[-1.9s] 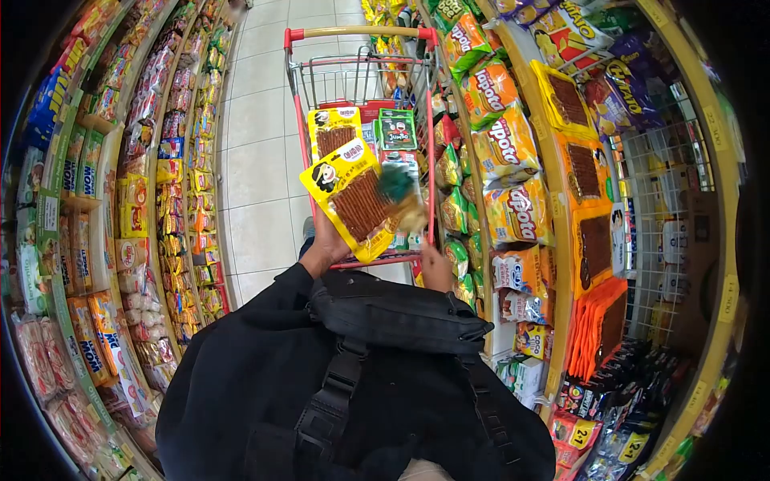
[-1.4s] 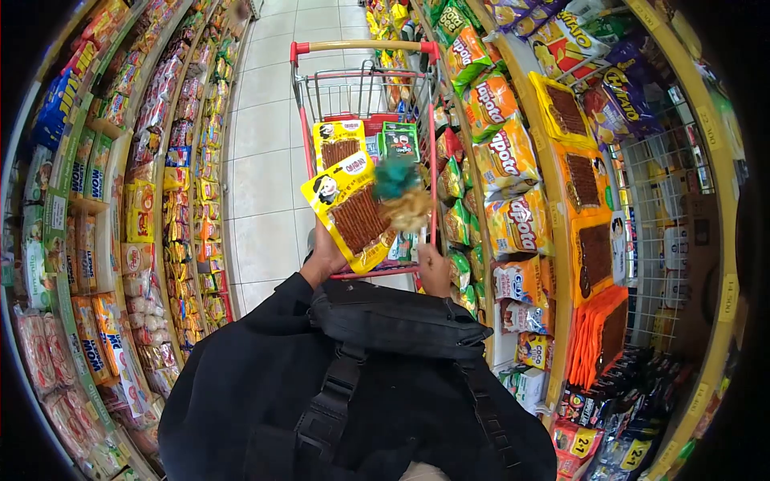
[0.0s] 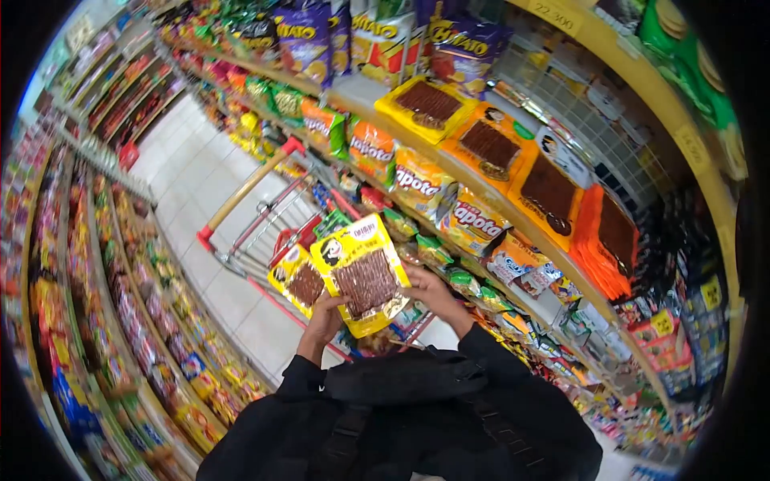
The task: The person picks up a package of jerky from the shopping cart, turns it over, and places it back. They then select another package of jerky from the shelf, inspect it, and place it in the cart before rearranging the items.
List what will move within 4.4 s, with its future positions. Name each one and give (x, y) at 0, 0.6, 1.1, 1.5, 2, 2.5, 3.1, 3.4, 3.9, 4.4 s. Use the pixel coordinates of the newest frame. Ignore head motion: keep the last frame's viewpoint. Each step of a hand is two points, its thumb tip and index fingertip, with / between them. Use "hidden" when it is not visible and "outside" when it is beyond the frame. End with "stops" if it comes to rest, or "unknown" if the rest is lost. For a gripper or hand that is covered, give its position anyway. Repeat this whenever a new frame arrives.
yellow jerky packet: (362, 275) (434, 109) (428, 105) stops
yellow jerky packet: (300, 281) (300, 281) (300, 281) (300, 281) (300, 281) (300, 281) (300, 281) (302, 281) (339, 289) (343, 293)
green and tan feather duster: (374, 343) (374, 343) (374, 343) (374, 343) (374, 343) (374, 343) (374, 319) (398, 297) (400, 261) (403, 232)
left hand: (344, 296)/(347, 276) (318, 293)/(320, 288) (311, 304)/(311, 299) (312, 306)/(311, 302) (311, 306)/(309, 302) (314, 306)/(307, 297) (320, 300)/(318, 282) (324, 305)/(324, 289) (314, 310)/(314, 291) (309, 305)/(331, 297)
right hand: (401, 291)/(396, 276) (441, 131)/(453, 131) (398, 114)/(418, 97) unknown

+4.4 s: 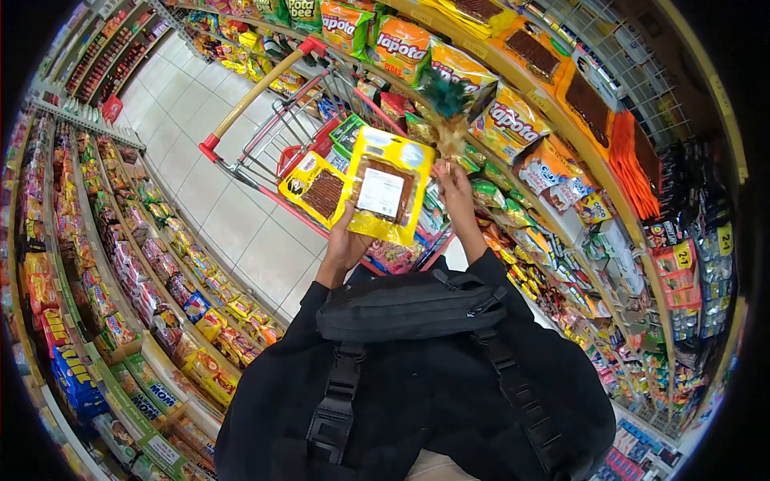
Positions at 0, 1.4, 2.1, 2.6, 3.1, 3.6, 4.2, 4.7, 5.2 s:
yellow jerky packet: (386, 185) (375, 174) (377, 172) (407, 176) (350, 169) (381, 177) (382, 176) (346, 184) (390, 184)
green and tan feather duster: (449, 123) (403, 145) (394, 167) (433, 121) (359, 198) (419, 183) (364, 178) (378, 237) (378, 237)
left hand: (346, 200)/(369, 193) (343, 193)/(365, 184) (342, 189)/(364, 180) (352, 185)/(353, 172) (333, 182)/(359, 169) (352, 181)/(378, 174) (352, 189)/(377, 184) (296, 188)/(330, 170) (344, 186)/(369, 185)
right hand: (439, 171)/(437, 165) (424, 196)/(421, 193) (414, 212)/(414, 216) (423, 189)/(429, 183) (415, 217)/(416, 216) (442, 224)/(439, 227) (415, 206)/(418, 209) (421, 247)/(422, 246) (412, 188)/(407, 175)

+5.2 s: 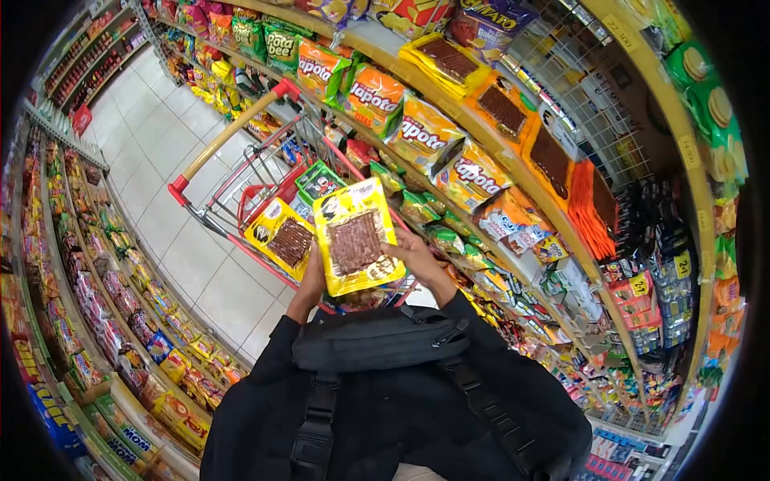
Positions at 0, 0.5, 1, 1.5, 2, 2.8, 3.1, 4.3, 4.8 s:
yellow jerky packet: (357, 238) (454, 62) (445, 61) (441, 59) (441, 59) (449, 61) stops
yellow jerky packet: (284, 239) (284, 239) (284, 239) (284, 239) (284, 239) (284, 239) (289, 237) (397, 237) (327, 228)
green and tan feather duster: (367, 299) (367, 299) (367, 299) (367, 299) (367, 299) (352, 295) (376, 259) (446, 183) (378, 204)
left hand: (314, 242)/(338, 240) (330, 278)/(323, 269) (333, 283)/(324, 275) (331, 285)/(324, 278) (329, 286)/(323, 279) (315, 265)/(307, 238) (308, 260)/(305, 235) (347, 262)/(339, 236) (294, 236)/(319, 225)
right hand: (382, 247)/(376, 233) (483, 76)/(479, 74) (443, 53)/(454, 46) (422, 49)/(442, 40) (426, 48)/(445, 41) (386, 312)/(384, 302) (400, 295)/(399, 290) (435, 231)/(411, 227) (404, 254)/(400, 250)

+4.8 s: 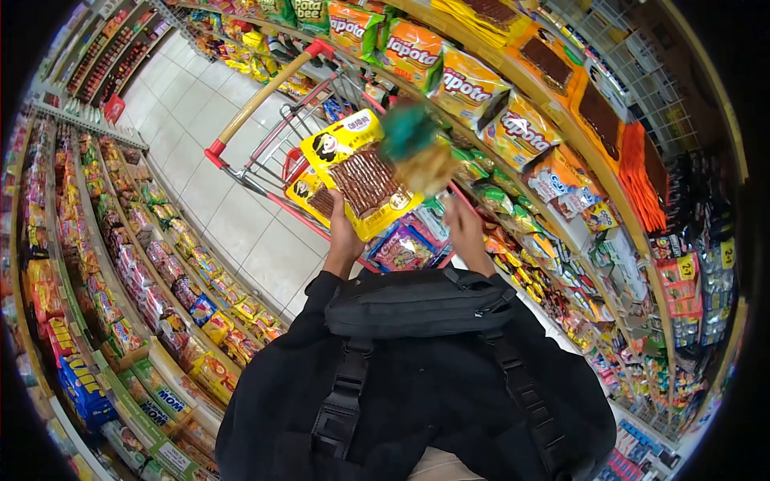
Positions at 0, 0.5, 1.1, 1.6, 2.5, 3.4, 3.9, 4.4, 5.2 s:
yellow jerky packet: (362, 176) (362, 173) (370, 180) (393, 189) (360, 178) (364, 195) (367, 189) (366, 195) (346, 199)
green and tan feather duster: (420, 155) (371, 211) (439, 160) (398, 157) (430, 173) (365, 214) (415, 188) (412, 150) (405, 246)
left hand: (332, 189)/(360, 178) (333, 198)/(361, 185) (344, 197)/(373, 184) (367, 200)/(382, 190) (334, 195)/(362, 183) (343, 201)/(373, 189) (337, 196)/(363, 182) (335, 198)/(361, 182) (317, 202)/(342, 185)
right hand: (448, 208)/(445, 204) (428, 231)/(423, 225) (453, 210)/(448, 209) (434, 207)/(430, 207) (445, 218)/(446, 215) (417, 236)/(417, 235) (449, 227)/(445, 225) (439, 198)/(441, 197) (425, 246)/(430, 233)

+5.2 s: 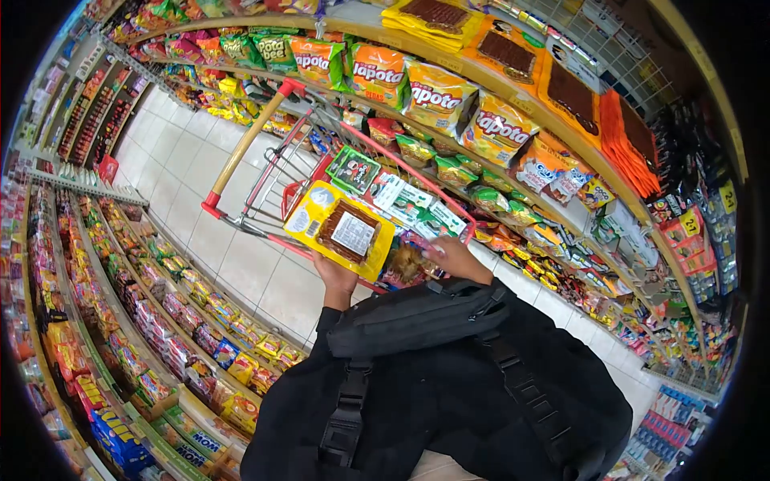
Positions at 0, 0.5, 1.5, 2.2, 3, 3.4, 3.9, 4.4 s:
yellow jerky packet: (340, 230) (381, 165) (439, 25) (436, 14) stops
yellow jerky packet: (311, 233) (311, 233) (311, 233) (311, 233) (311, 233) (311, 233) (312, 226) (336, 228)
green and tan feather duster: (407, 263) (398, 257) (398, 257) (398, 257) (398, 257) (398, 259) (439, 223) (436, 232)
left hand: (313, 237)/(334, 217) (336, 213)/(340, 193) (355, 258)/(351, 250) (355, 257)/(350, 250) (354, 259)/(347, 249) (349, 258)/(341, 250) (341, 230)/(305, 233) (337, 228)/(320, 227)
right hand: (424, 260)/(428, 246) (409, 181)/(402, 176) (425, 27)/(440, 14) (416, 10)/(431, 1) (398, 119)/(398, 111) (433, 283)/(435, 273) (461, 258)/(458, 260) (461, 265)/(459, 269)

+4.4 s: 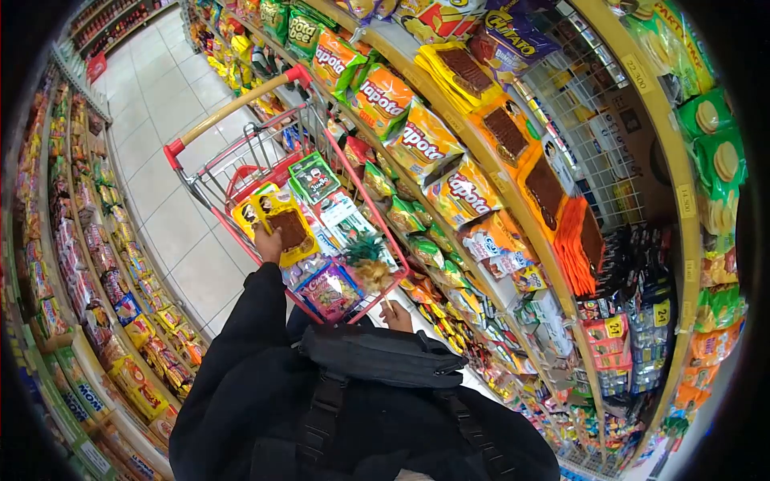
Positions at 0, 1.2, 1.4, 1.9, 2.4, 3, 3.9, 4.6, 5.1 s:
yellow jerky packet: (284, 227) (368, 273) (387, 272) (397, 277) (395, 276) (376, 291) (373, 288) (377, 305) hidden
green and tan feather duster: (371, 266) (381, 275) (424, 238) (430, 244) (441, 236) (378, 290) (390, 295) (396, 253) (359, 283)
left hand: (279, 227)/(263, 219) (353, 293)/(353, 278) (369, 288)/(372, 273) (378, 289)/(384, 276) (369, 290)/(375, 275) (369, 290)/(388, 278) (351, 301)/(375, 282) (354, 310)/(374, 288) unknown
right hand: (384, 304)/(381, 307) (420, 300)/(414, 299) (432, 274)/(426, 274) (442, 288)/(436, 288) (444, 280)/(437, 279) (418, 310)/(412, 309) (432, 309)/(426, 305) (427, 288)/(422, 287) (390, 303)/(387, 298)

